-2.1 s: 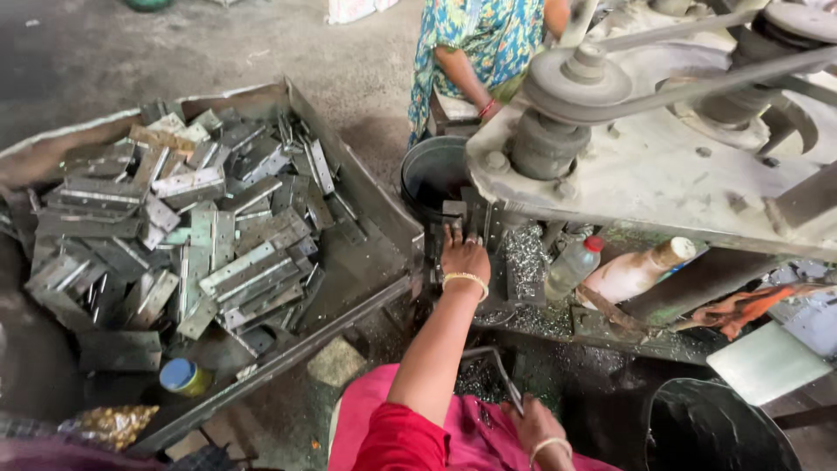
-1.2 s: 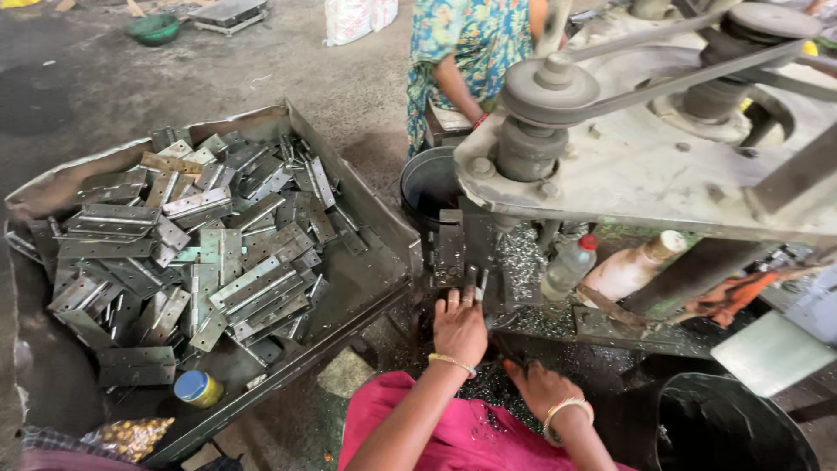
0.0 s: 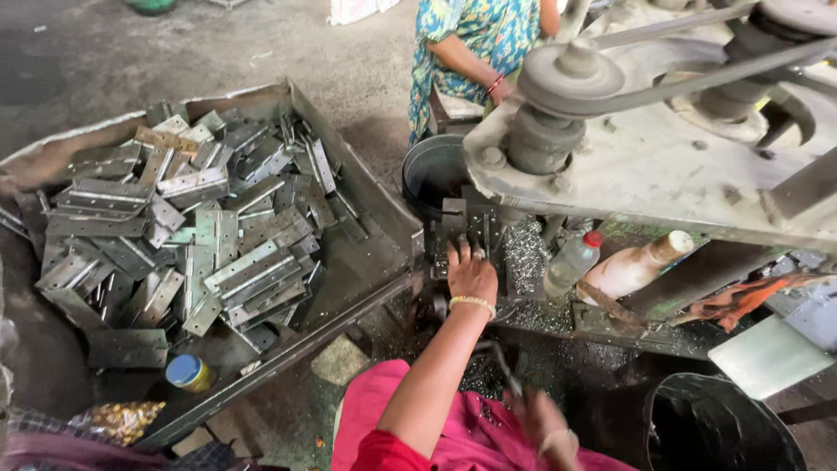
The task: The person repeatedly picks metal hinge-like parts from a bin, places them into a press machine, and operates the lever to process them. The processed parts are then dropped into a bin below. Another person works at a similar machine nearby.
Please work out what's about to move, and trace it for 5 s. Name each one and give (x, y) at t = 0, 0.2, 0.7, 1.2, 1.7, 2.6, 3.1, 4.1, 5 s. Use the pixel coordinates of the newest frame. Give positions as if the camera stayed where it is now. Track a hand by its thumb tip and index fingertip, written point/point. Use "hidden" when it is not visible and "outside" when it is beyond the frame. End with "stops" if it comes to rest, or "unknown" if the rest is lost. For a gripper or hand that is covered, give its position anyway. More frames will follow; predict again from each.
bent metal lever handle: (506, 372) (506, 373) (513, 368) (508, 360) (503, 369) (514, 347) (505, 377) (507, 366) (510, 372)
steel hinge: (483, 235) (482, 233) (491, 215) (485, 222) (485, 222) hidden hidden hidden hidden
steel hinge: (249, 271) (249, 271) (249, 271) (238, 269) (379, 261) (484, 259) (487, 256) (484, 248) (485, 232)
left hand: (484, 273)/(481, 260) (480, 276)/(479, 258) (478, 258)/(474, 239) (297, 297)/(265, 265) (372, 277)/(368, 266) (491, 316)/(483, 303) (485, 301)/(480, 289) (488, 295)/(482, 286) (482, 268)/(482, 250)
right hand: (510, 390)/(524, 395) (507, 393)/(524, 398) (510, 397)/(517, 397) (507, 397)/(521, 392) (507, 401)/(519, 392) (508, 371)/(536, 369) (506, 389)/(522, 397) stops

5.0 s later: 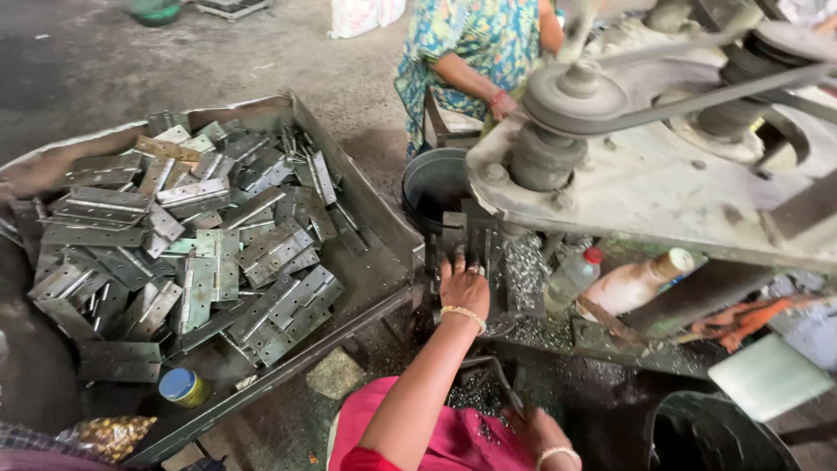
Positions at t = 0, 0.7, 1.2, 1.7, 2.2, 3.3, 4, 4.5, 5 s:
bent metal lever handle: (507, 389) (516, 378) (514, 381) (514, 368) (506, 381) (503, 381) (513, 376) (506, 376) (547, 356)
steel hinge: hidden (477, 310) (509, 283) (486, 301) (485, 276) (484, 244) (497, 237) stops
steel hinge: (267, 319) (267, 319) (267, 319) (267, 319) (267, 319) (267, 319) (277, 320) (338, 283) (475, 368)
left hand: (478, 284)/(478, 266) (486, 343)/(478, 308) (507, 296)/(502, 287) (482, 326)/(475, 312) (479, 316)/(476, 309) (482, 285)/(476, 279) (317, 308)/(302, 287) (352, 291)/(346, 271) (449, 356)/(446, 321)
right hand: (509, 409)/(524, 414) (529, 375)/(551, 366) (537, 376)/(548, 377) (533, 366)/(539, 372) (519, 394)/(523, 398) (513, 405)/(523, 416) (513, 400)/(523, 398) (508, 414)/(529, 400) (472, 374)/(476, 355)

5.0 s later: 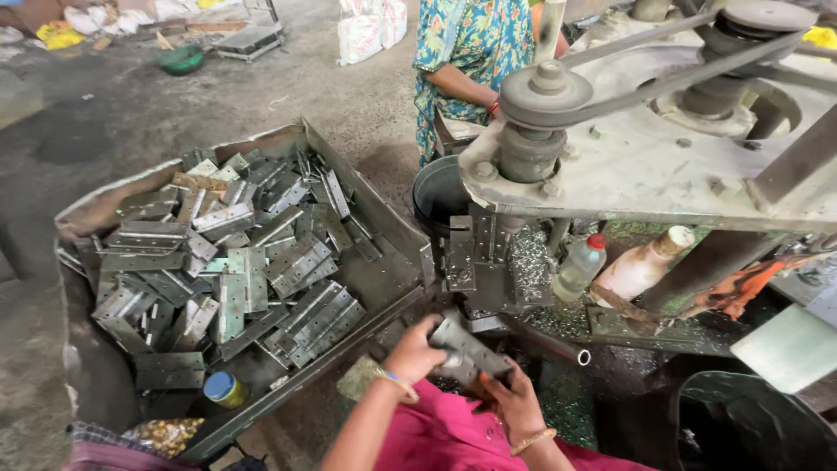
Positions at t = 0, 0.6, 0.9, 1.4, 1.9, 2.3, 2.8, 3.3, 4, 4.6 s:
bent metal lever handle: (549, 343) (517, 351) (522, 375) (517, 378) (522, 381) (522, 391) (524, 357) (522, 355) (512, 363) (514, 372)
steel hinge: (468, 348) (480, 267) (482, 254) (475, 245) (482, 244) (482, 242) hidden hidden hidden hidden
steel hinge: (455, 370) hidden hidden hidden hidden hidden (503, 317) (483, 283) (479, 270) (480, 275)
left hand: (455, 347)/(450, 316) (492, 318)/(490, 291) (489, 300)/(483, 281) (486, 291)/(480, 276) (485, 284)/(483, 267) (481, 274)/(479, 260) (494, 317)/(501, 308) (484, 310)/(482, 302) (483, 310)/(479, 311) (476, 318)/(475, 311)
right hand: (479, 364)/(483, 348) (527, 370)/(544, 357) (523, 399)/(539, 401) (523, 398)/(536, 399) (524, 401)/(541, 409) (524, 411)/(541, 409) (537, 348)/(558, 337) (534, 348)/(550, 352) (517, 380)/(534, 392) (523, 396)/(540, 403)

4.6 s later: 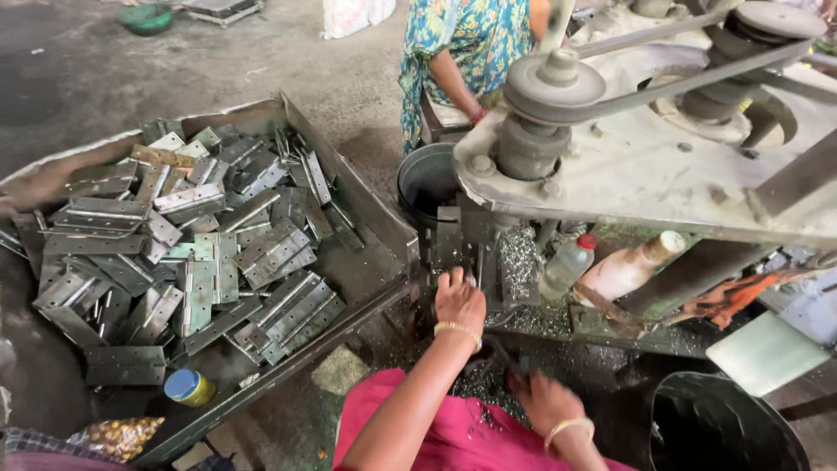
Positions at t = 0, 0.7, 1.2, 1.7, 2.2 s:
steel hinge: (475, 264) (475, 232) (477, 224) stops
steel hinge: (301, 318) (301, 318) (301, 318) (290, 310) (481, 278)
left hand: (469, 309)/(468, 301) (481, 276)/(478, 276) (468, 256)/(466, 244) (305, 313)/(298, 292) (479, 290)/(474, 263)
right hand: (514, 385)/(530, 391) (509, 391)/(526, 392) (510, 399)/(522, 394) (514, 395)/(531, 387) (523, 384)/(538, 375)

